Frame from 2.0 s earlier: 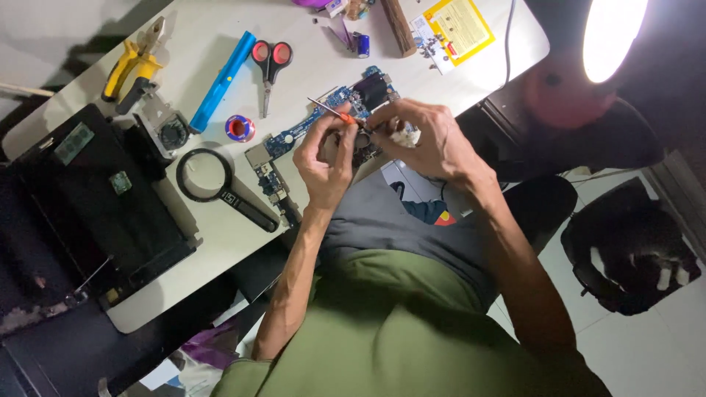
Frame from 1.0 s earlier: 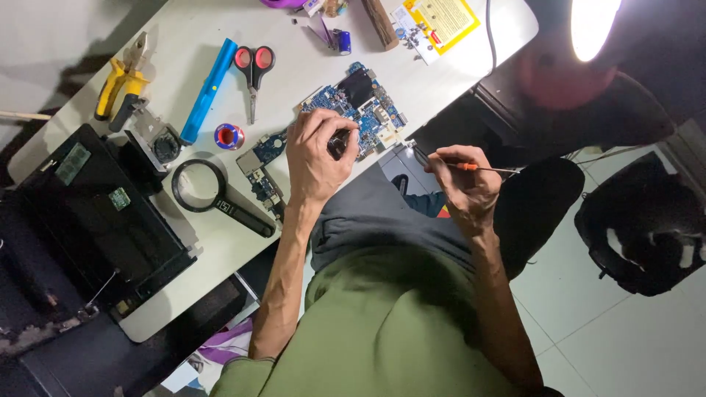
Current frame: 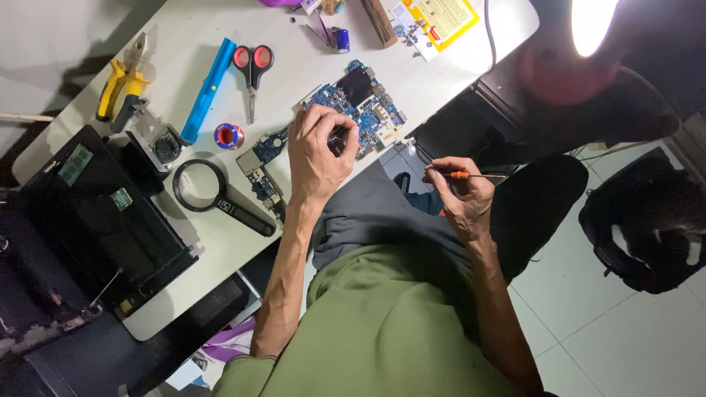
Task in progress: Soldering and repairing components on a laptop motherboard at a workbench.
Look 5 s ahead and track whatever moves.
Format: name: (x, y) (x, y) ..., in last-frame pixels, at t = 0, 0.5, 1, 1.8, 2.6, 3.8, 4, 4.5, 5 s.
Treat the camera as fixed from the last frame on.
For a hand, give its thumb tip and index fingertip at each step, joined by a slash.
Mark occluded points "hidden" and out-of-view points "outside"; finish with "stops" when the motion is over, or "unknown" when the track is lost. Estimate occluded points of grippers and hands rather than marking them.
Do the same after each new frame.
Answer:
thin metal needle tool with orange grip: (460, 174) (457, 176) (445, 181) (388, 153) (381, 152) (379, 147) (378, 150) (379, 145) (383, 145)
right hand: (431, 171)/(433, 162) (440, 165)/(434, 160) (473, 178)/(427, 165) (380, 152)/(378, 142) (374, 155)/(369, 147) (377, 152)/(369, 142) (373, 155)/(365, 145) (378, 152)/(371, 139) (381, 149)/(378, 136)

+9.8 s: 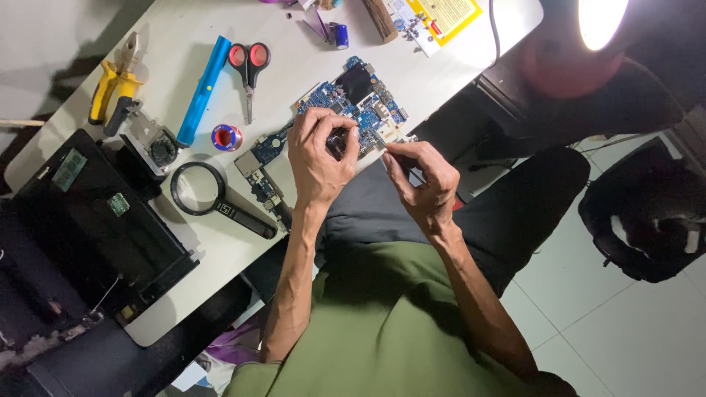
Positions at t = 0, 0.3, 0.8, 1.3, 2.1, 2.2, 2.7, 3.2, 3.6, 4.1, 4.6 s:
thin metal needle tool with orange grip: (392, 151) (389, 153) (386, 152) (385, 152) (383, 150) (387, 140) (388, 75) (368, 82) (369, 86) (365, 93) (348, 110)
right hand: (385, 154)/(386, 146) (381, 155)/(379, 148) (379, 154)/(377, 149) (379, 154)/(377, 149) (375, 152)/(376, 146) (381, 145)/(381, 137) (379, 85)/(376, 81) (361, 94)/(370, 93) (359, 99)/(364, 92) (356, 105)/(360, 96) (340, 122)/(351, 112)

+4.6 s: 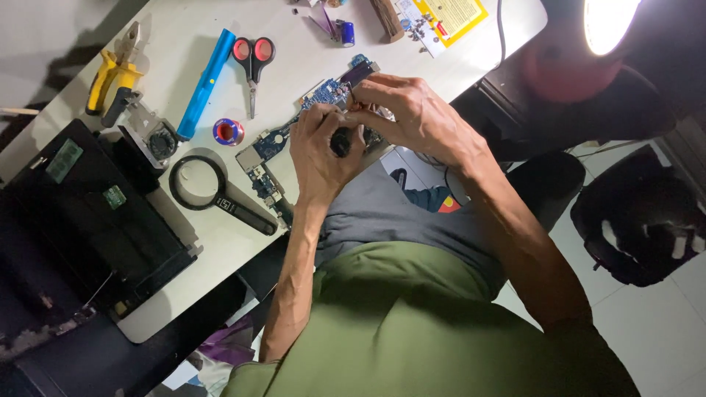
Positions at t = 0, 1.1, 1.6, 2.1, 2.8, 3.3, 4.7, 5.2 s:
thin metal needle tool with orange grip: (355, 107) (347, 109) (344, 111) stops
right hand: (347, 119)/(358, 109) (370, 116)/(365, 115) (367, 123)/(370, 123) (364, 120)/(370, 124) (369, 119)/(363, 116) (436, 134)/(434, 126) (362, 124)/(367, 120) (363, 123)/(368, 120)

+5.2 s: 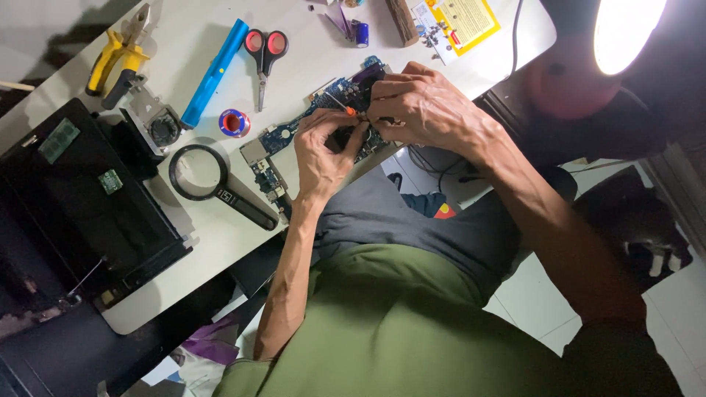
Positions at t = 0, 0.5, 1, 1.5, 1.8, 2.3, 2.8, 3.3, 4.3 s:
right hand: (373, 123)/(379, 120) (374, 124)/(375, 121) (371, 125)/(376, 121) (372, 125)/(375, 121) (375, 121)/(375, 122) (451, 120)/(449, 117) (408, 132)/(404, 124) (376, 120)/(378, 118) (370, 124)/(379, 122)

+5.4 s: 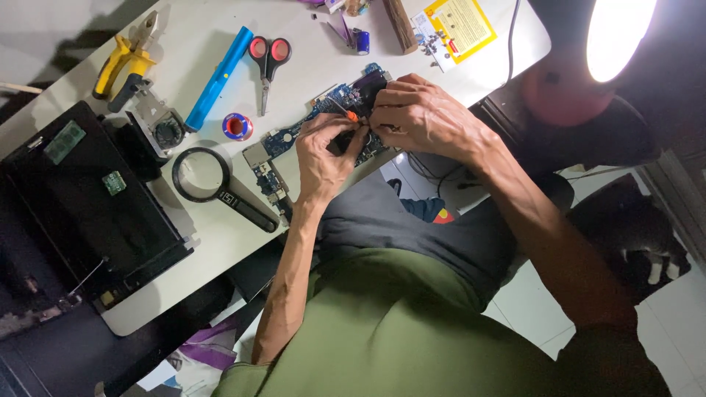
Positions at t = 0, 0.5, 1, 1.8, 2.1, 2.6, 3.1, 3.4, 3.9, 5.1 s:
right hand: (374, 132)/(377, 126) (420, 139)/(427, 132) (429, 141)/(433, 139) (378, 137)/(379, 125) (375, 126)/(380, 122) (373, 129)/(377, 124) (373, 129)/(377, 123) (383, 133)/(382, 127) (505, 123)/(503, 118) outside

